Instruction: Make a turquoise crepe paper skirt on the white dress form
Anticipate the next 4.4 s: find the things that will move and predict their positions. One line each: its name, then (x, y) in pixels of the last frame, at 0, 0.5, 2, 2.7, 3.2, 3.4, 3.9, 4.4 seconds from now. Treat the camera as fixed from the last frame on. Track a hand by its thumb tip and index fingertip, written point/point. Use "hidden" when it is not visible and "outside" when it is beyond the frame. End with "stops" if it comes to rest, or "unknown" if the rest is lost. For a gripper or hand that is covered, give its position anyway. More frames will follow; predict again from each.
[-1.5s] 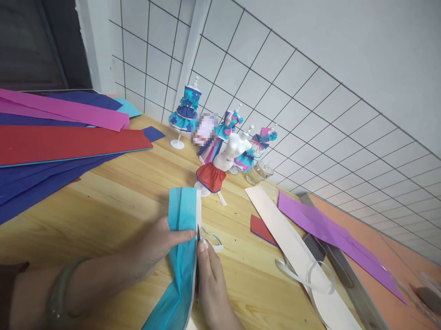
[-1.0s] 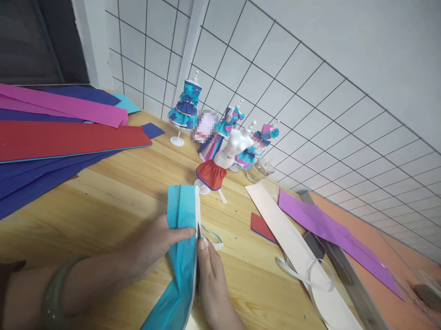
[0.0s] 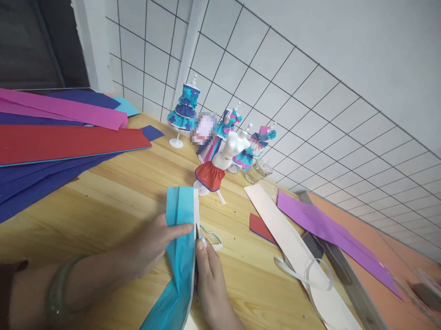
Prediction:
turquoise crepe paper strip with white edge: (179, 284) (182, 291) (183, 297) (185, 298) (186, 299) (187, 303) stops
left hand: (198, 224)/(200, 226) (201, 233)/(203, 232) (199, 231)/(201, 230) (201, 230)/(202, 229) (199, 226)/(201, 226) (200, 229)/(203, 226) (201, 232)/(203, 230) (201, 232)/(203, 230)

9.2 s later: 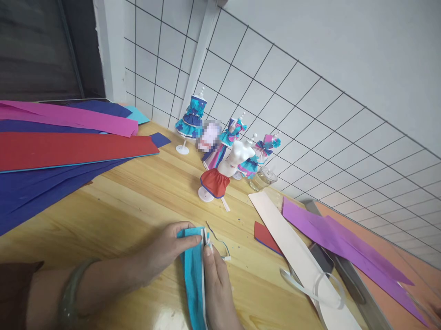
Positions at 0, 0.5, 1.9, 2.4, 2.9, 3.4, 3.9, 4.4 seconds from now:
turquoise crepe paper strip with white edge: (197, 312) (197, 312) (197, 311) (196, 313) (196, 313) (201, 308) (189, 272) (170, 265)
yellow and black thread snips: (205, 242) (205, 242) (205, 243) (205, 244) (205, 244) (228, 247) (261, 227) (250, 232)
folded white paper offcut: (208, 237) (208, 238) (212, 243) (211, 242) (211, 241) (235, 236) (234, 238) (238, 234)
left hand: (203, 237)/(205, 238) (203, 234)/(205, 236) (205, 236)/(204, 239) (208, 239)/(205, 243) (208, 239)/(206, 243) (201, 225)/(200, 230) (181, 189)/(182, 190) (173, 178)/(175, 171)
right hand: (207, 246)/(201, 237) (205, 244)/(197, 236) (207, 247)/(201, 236) (208, 246)/(200, 236) (207, 245)/(198, 236) (237, 234)/(220, 242) (246, 221)/(251, 233) (176, 242)/(180, 253)

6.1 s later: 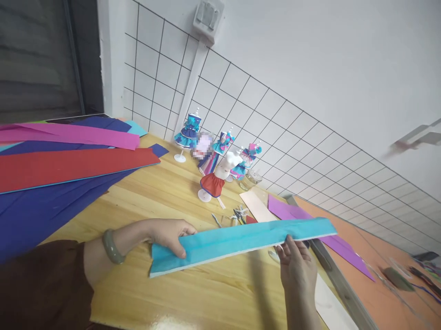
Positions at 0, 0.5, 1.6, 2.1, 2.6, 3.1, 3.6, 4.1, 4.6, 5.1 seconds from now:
turquoise crepe paper strip with white edge: (245, 239) (251, 249) (251, 255) (237, 258) stops
left hand: (184, 267)/(202, 253) (188, 247)/(195, 238) (187, 238)/(197, 230) unknown
right hand: (287, 236)/(291, 238) (301, 262)/(307, 266) (304, 282)/(310, 288) (317, 290)/(346, 297) (224, 279)/(223, 259) (224, 280)/(222, 262) (215, 265)/(214, 249) (196, 268)/(197, 247) stops

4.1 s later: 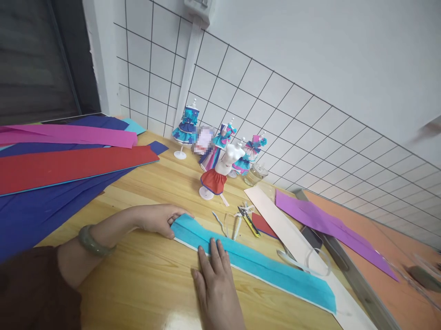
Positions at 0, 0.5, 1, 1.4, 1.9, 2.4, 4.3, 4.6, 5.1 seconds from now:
turquoise crepe paper strip with white edge: (247, 260) (245, 259) (244, 258) (246, 259) (245, 263) (244, 259) (237, 256) stops
left hand: (171, 240)/(192, 228) (185, 235)/(192, 225) (194, 219)/(184, 224) (197, 218)/(192, 222) (194, 212)/(190, 209) (193, 211)/(186, 211) unknown
right hand: (197, 271)/(199, 248) (197, 271)/(198, 248) (197, 271)/(197, 247) (197, 271)/(197, 248) (201, 276)/(207, 251) (226, 288)/(232, 269) (225, 287)/(222, 262) (225, 287)/(221, 263) (226, 287)/(225, 262)

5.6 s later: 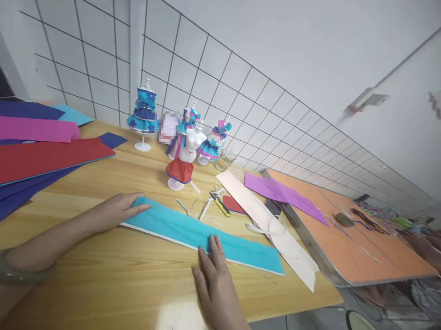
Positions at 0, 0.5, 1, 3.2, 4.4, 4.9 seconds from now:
turquoise crepe paper strip with white edge: (207, 237) (203, 239) (199, 238) (202, 240) (188, 241) (198, 239)
left hand: (151, 205)/(147, 200) (144, 201)/(140, 204) (145, 204)/(140, 209) (145, 206)/(139, 209) (143, 212)/(142, 211) (146, 209)/(152, 205)
right hand: (198, 269)/(199, 248) (219, 273)/(221, 257) (254, 284)/(257, 267) (234, 215)/(229, 215) (151, 204)/(156, 206) (163, 195)/(171, 204)

